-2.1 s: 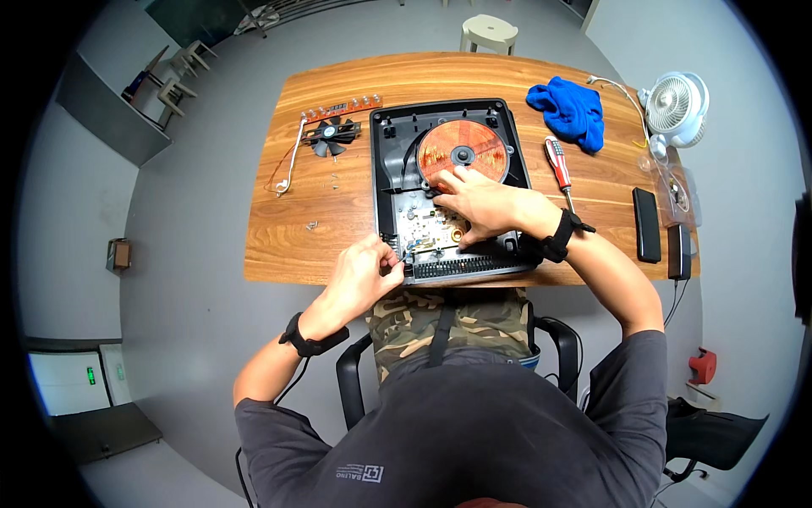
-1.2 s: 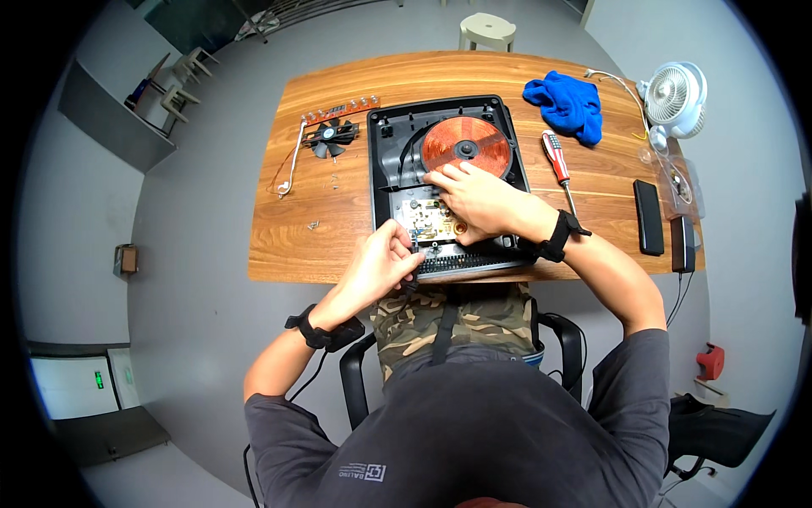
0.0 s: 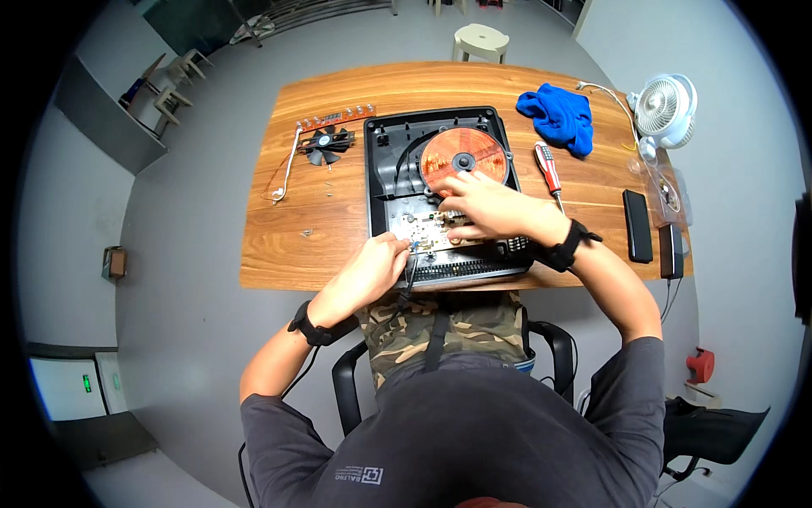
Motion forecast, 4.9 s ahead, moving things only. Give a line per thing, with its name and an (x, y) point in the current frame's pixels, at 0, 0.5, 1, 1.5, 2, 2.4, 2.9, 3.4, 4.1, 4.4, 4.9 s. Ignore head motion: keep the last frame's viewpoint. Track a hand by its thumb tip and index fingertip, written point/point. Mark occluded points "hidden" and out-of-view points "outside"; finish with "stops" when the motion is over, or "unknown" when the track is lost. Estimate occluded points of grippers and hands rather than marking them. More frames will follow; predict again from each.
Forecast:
red and white screwdriver: (549, 175) (549, 175) (553, 179) (552, 173) (521, 117) (429, 163) (422, 184) (427, 190) (429, 191) (430, 191) (437, 194)
round copper induction coil: (464, 161) (455, 179) stops
small metal screw: (329, 193) hidden hidden hidden hidden (402, 218) (406, 225) (407, 228) (407, 225) (409, 226) (419, 227)
left hand: (406, 253)/(407, 245) (345, 210)/(346, 203) (322, 193)/(319, 188) (320, 191)/(316, 190) (348, 189)/(344, 186) (396, 221)/(394, 219) (404, 227)/(401, 222) (405, 229)/(404, 221) (405, 228)/(408, 209) (407, 227)/(409, 209) (396, 256)/(404, 216)
right hand: (453, 236)/(446, 209) (543, 149)/(558, 146) (538, 154)/(555, 150) (540, 149)/(555, 146) (509, 86)/(522, 85) (422, 132)/(443, 115) (416, 168)/(426, 136) (413, 177)/(427, 142) (415, 175)/(431, 142) (415, 177)/(432, 142) (429, 180)/(446, 142)

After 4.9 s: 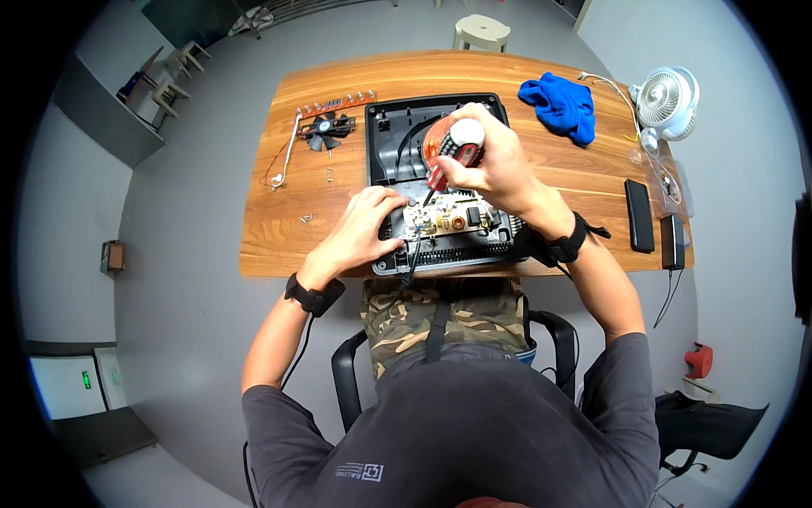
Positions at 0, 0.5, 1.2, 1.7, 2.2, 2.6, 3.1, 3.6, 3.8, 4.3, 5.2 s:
red and white screwdriver: (443, 171) (431, 185) (414, 193) (412, 195) (404, 194) (394, 199) (398, 194) (398, 202) (398, 205) stops
small metal screw: (422, 207) (407, 219) hidden hidden hidden hidden hidden hidden hidden hidden hidden
right hand: (432, 162)/(449, 124) (422, 182)/(433, 139) (402, 209)/(400, 172) (402, 211)/(401, 173) (391, 207)/(385, 166) (396, 213)/(389, 187) (391, 203)/(409, 179) (381, 203)/(405, 188) (384, 200)/(402, 188) (396, 195)/(406, 176) (392, 201)/(397, 180)

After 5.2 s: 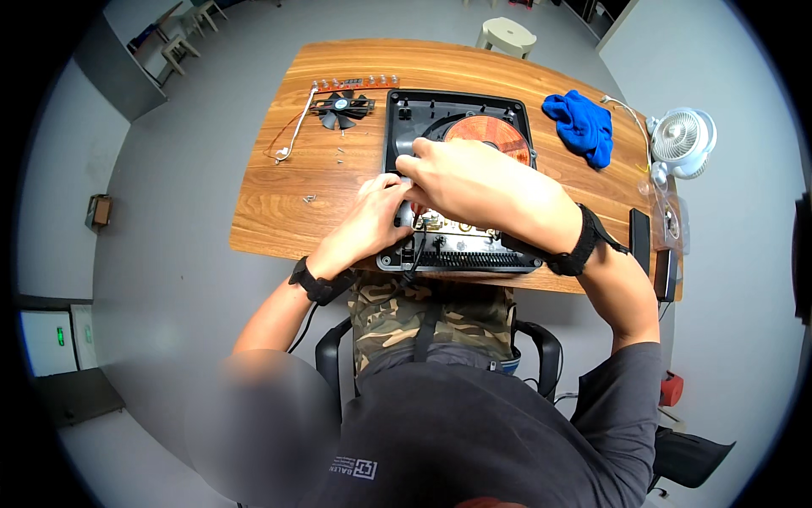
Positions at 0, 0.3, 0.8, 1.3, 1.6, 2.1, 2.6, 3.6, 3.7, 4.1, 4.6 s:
left hand: (404, 229)/(415, 194) (408, 225)/(414, 201) (405, 229)/(414, 198) (406, 227)/(417, 198) (404, 229)/(413, 198) (403, 231)/(418, 196) (405, 229)/(418, 193) (334, 161)/(337, 154) (325, 154)/(326, 148) (332, 157)/(329, 151) (332, 154)/(328, 153)
right hand: (411, 197)/(419, 175) (416, 203)/(421, 180) (417, 201)/(420, 179) (409, 197)/(412, 175) (413, 197)/(418, 176) (424, 203)/(423, 183) (414, 206)/(420, 189) stops

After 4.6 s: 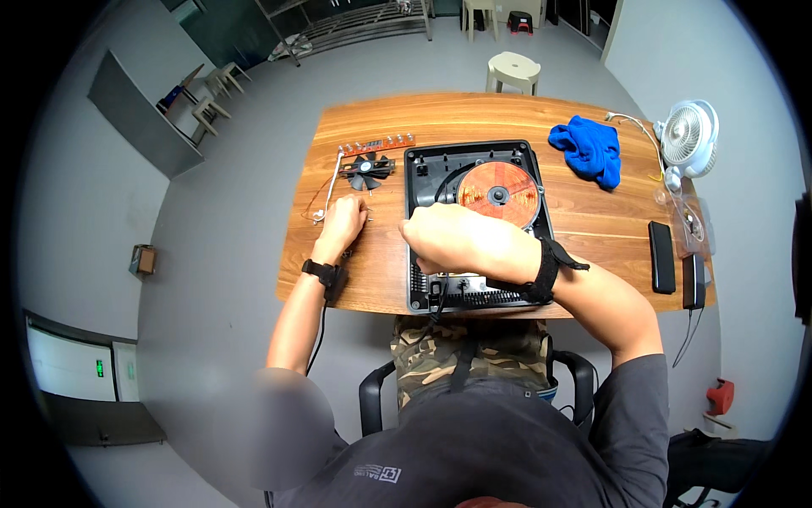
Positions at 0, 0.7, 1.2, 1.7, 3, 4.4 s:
red and white screwdriver: hidden hidden hidden (434, 228) (445, 225) (445, 216)
small metal screw: hidden hidden (386, 241) (419, 250) (428, 251) hidden
left hand: (364, 211)/(360, 210) (360, 240)/(356, 239) (383, 240)/(384, 233) (414, 253)/(418, 239) (425, 256)/(428, 239) (442, 275)/(437, 218)
right hand: (431, 251)/(438, 243) (427, 253)/(431, 242) (429, 248)/(434, 229) (432, 231)/(444, 205) (444, 228)/(454, 208) (442, 223)/(450, 200)

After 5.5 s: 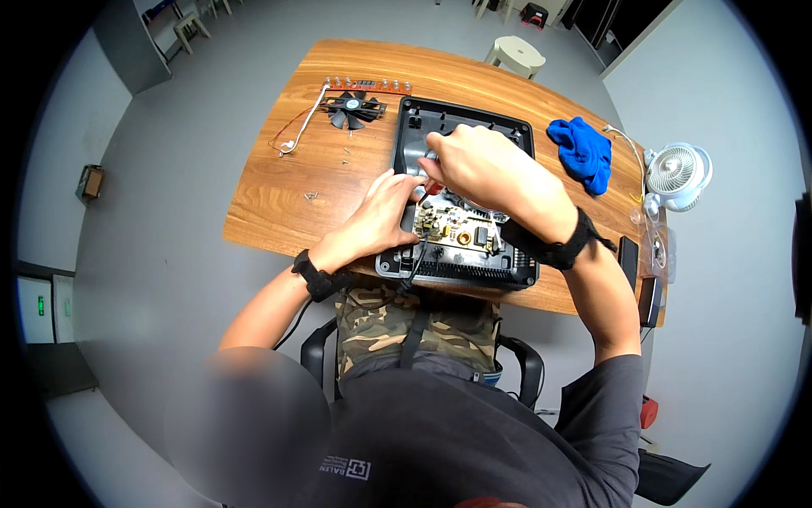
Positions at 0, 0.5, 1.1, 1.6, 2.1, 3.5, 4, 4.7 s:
right hand: (424, 167)/(442, 152) (427, 159)/(444, 151) (432, 165)/(445, 142) (436, 166)/(446, 144) (433, 167)/(442, 141) (426, 167)/(440, 150) (429, 175)/(448, 156) (430, 182)/(450, 173)

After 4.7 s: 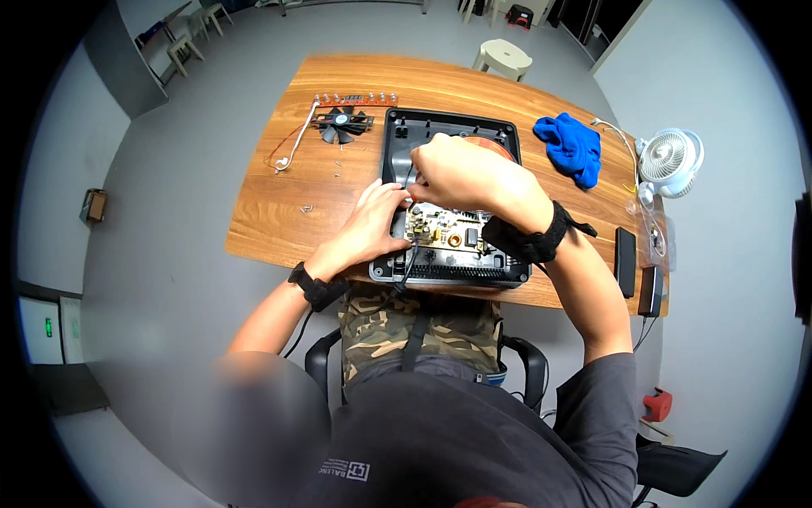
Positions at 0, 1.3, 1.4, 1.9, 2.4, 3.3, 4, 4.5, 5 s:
red and white screwdriver: (419, 187) (460, 179) (477, 173) (551, 184) (535, 190) stops
left hand: (405, 240)/(408, 201) (429, 181)/(439, 164) (421, 180)/(433, 157) (397, 198)/(402, 183) (400, 200)/(403, 190) (434, 167)/(430, 157) (436, 171)/(435, 152) stops
right hand: (415, 187)/(434, 177) (471, 194)/(479, 180) (489, 189)/(497, 174) (550, 195)/(558, 191) (534, 200)/(543, 195) (534, 202)/(544, 196) (533, 198)/(543, 192) stops

